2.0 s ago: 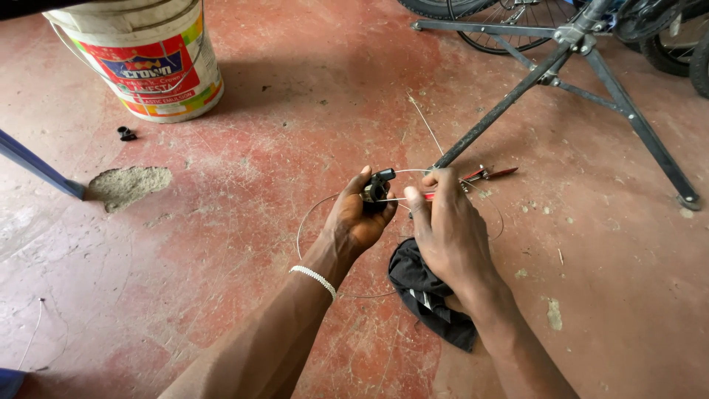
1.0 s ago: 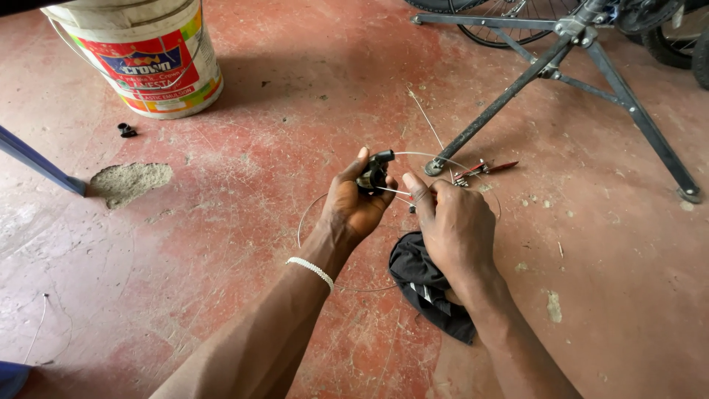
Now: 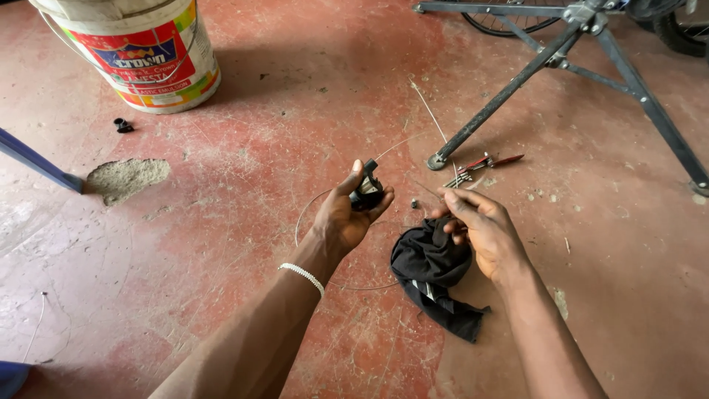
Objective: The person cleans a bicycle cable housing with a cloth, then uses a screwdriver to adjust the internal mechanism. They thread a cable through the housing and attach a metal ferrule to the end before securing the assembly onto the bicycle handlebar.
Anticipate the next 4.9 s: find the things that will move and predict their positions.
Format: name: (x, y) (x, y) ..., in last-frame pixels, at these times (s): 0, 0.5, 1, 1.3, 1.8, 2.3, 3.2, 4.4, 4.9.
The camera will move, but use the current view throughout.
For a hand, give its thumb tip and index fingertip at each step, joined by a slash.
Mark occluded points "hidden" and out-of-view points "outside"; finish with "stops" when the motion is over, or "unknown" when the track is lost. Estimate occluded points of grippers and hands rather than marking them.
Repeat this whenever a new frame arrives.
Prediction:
black twist shifter housing: (367, 191) (348, 208) (350, 205) (350, 207) (345, 206) (347, 210) (365, 209) (393, 195) (399, 192)
red-handled screwdriver: (441, 197) (436, 217) hidden hidden hidden (388, 195) (432, 215) (451, 200) (453, 200)
thin steel shift cable: (297, 226) (383, 151) (377, 130) (379, 141) (368, 131) (368, 102) (448, 139) (512, 168) (521, 167)
left hand: (358, 165)/(364, 178) (344, 186)/(351, 193) (340, 186)/(347, 195) (342, 187)/(348, 198) (335, 191)/(344, 189) (331, 193)/(348, 190) (364, 182)/(369, 196) (393, 159)/(401, 189) (392, 154)/(401, 187)
right hand: (447, 196)/(440, 193) (416, 215)/(421, 218) (375, 197)/(367, 184) (365, 191)/(358, 180) (363, 184)/(365, 186) (380, 197)/(386, 217) (405, 211)/(399, 206) (415, 194)/(416, 186) (421, 191)/(419, 184)

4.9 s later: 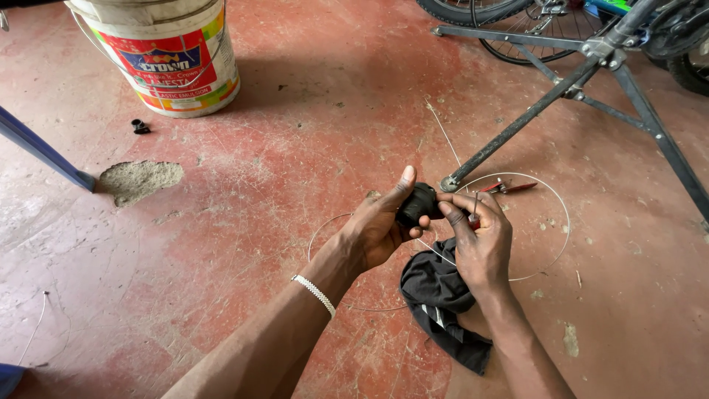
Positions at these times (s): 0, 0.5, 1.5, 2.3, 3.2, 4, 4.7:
black twist shifter housing: (419, 205) (412, 202) (409, 221) (408, 214) (419, 207) (405, 197) (386, 197)
red-handled screwdriver: (473, 217) (491, 221) (467, 218) (469, 218) (461, 222) (470, 228) (465, 199)
thin steel shift cable: (551, 188) (543, 159) (503, 133) (521, 146) (561, 189) (554, 193) (529, 177)
left hand: (414, 165)/(420, 200) (399, 164)/(411, 192) (426, 200)/(419, 203) (431, 201)/(414, 197) (423, 166)/(428, 204) (403, 158)/(405, 188) (377, 161)/(382, 185)
right hand: (440, 206)/(439, 198) (451, 203)/(450, 194) (431, 205)/(444, 184) (435, 206)/(435, 207) (442, 207)/(440, 203) (459, 213)/(452, 202) (457, 190)/(468, 180)

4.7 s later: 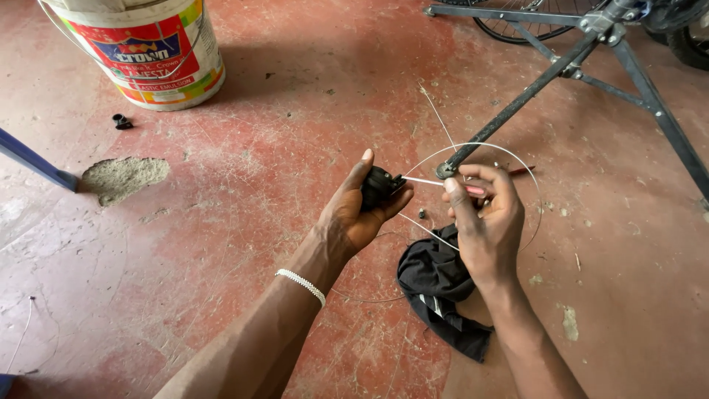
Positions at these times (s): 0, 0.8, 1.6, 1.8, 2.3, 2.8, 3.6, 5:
black twist shifter housing: (378, 187) (387, 189) (388, 192) (390, 192) (392, 194) (391, 194) (390, 192) (390, 185)
red-handled screwdriver: (458, 187) (447, 169) (449, 171) (449, 171) (436, 181) (428, 175) (421, 170) (438, 164)
thin steel shift cable: (523, 163) (539, 188) (540, 188) (542, 190) (543, 189) (543, 186) (541, 183) (532, 171)
left hand: (367, 151)/(373, 176) (387, 155)/(384, 177) (391, 155)/(390, 178) (392, 156)/(390, 178) (393, 159)/(395, 181) (387, 161)/(387, 184) (387, 155)/(387, 180) (386, 149)/(386, 172)
right hand: (449, 179)/(460, 168) (443, 169)/(443, 161) (443, 173)/(442, 163) (443, 173)/(443, 164) (424, 183)/(435, 155) (418, 177)/(426, 151) (413, 170)/(412, 147) (428, 161)/(440, 110)

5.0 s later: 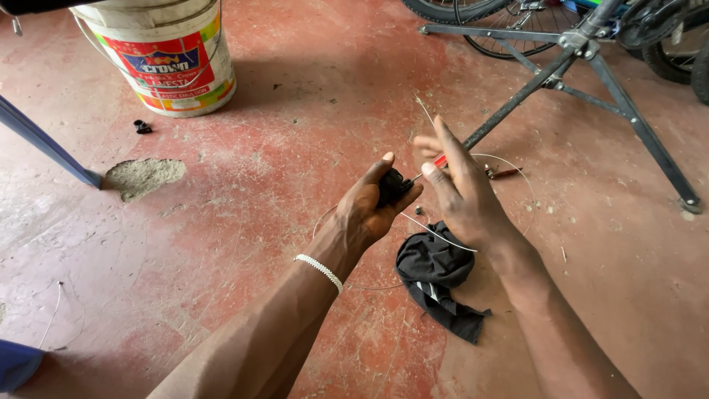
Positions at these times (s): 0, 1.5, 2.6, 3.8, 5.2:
black twist shifter housing: (392, 187) (394, 190) (390, 182) (395, 160) (398, 176)
red-handled screwdriver: (436, 164) (438, 161) (441, 166) (432, 183) (440, 185)
thin steel shift cable: (521, 173) (517, 173) (519, 168) (509, 142) (474, 171)
left hand: (388, 154)/(389, 176) (392, 156)/(390, 179) (385, 149)/(388, 170) (407, 164)/(397, 132) (385, 149)/(408, 143)
right hand: (427, 160)/(437, 117) (428, 158)/(440, 114) (438, 169)/(439, 133) (435, 191)/(436, 189) (457, 178)/(436, 188)

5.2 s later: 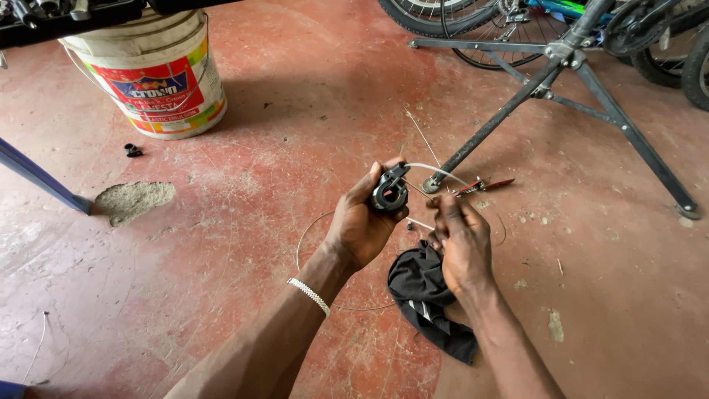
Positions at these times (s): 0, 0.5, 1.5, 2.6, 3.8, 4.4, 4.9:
black twist shifter housing: (389, 192) (381, 191) (368, 193) (378, 192) (359, 187) (362, 241) (378, 254)
red-handled screwdriver: (432, 199) (433, 207) (413, 212) (419, 208) (456, 207) (439, 222) (428, 233)
thin steel shift cable: (465, 185) (463, 188) (385, 167) (439, 165) (386, 135) (370, 161) (398, 206)
left hand: (374, 166)/(398, 158) (364, 163)/(387, 159) (340, 165)/(371, 166) (347, 148)/(388, 171) (336, 146)/(359, 165) (362, 208)/(363, 222) (390, 217)/(393, 215)
right hand: (449, 192)/(429, 202) (427, 210)/(430, 198) (406, 210)/(408, 197) (413, 205)/(414, 193) (457, 193)/(448, 186) (411, 243)/(416, 233) (418, 224)/(410, 215)

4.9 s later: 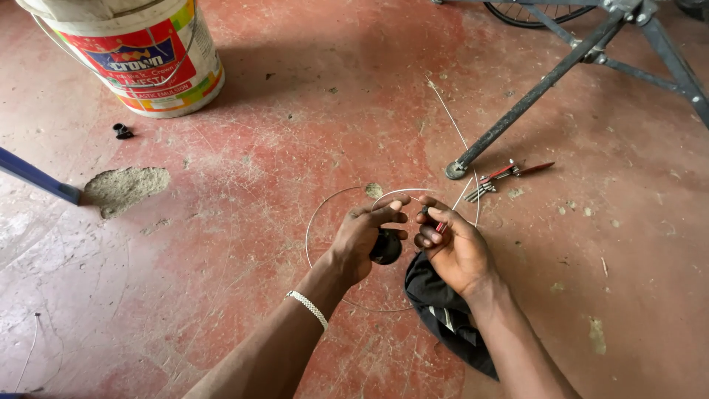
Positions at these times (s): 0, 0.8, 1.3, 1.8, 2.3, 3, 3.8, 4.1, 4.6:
black twist shifter housing: (384, 246) (407, 247) (416, 284) (489, 162) hidden hidden hidden hidden hidden
red-handled screwdriver: (445, 222) (457, 226) (462, 256) (693, 135) hidden hidden hidden hidden hidden
thin steel shift cable: (410, 190) (435, 214) (377, 187) outside hidden hidden hidden hidden hidden
black cloth: (443, 306) (443, 306) (453, 284) outside hidden hidden hidden hidden hidden
left hand: (401, 203)/(404, 199) (432, 218)/(428, 223) (433, 258)/(420, 256) (530, 66)/(521, 95) unknown
right hand: (433, 211)/(424, 199) (439, 221)/(431, 220) (452, 266)/(451, 268) (654, 156)/(633, 158) unknown

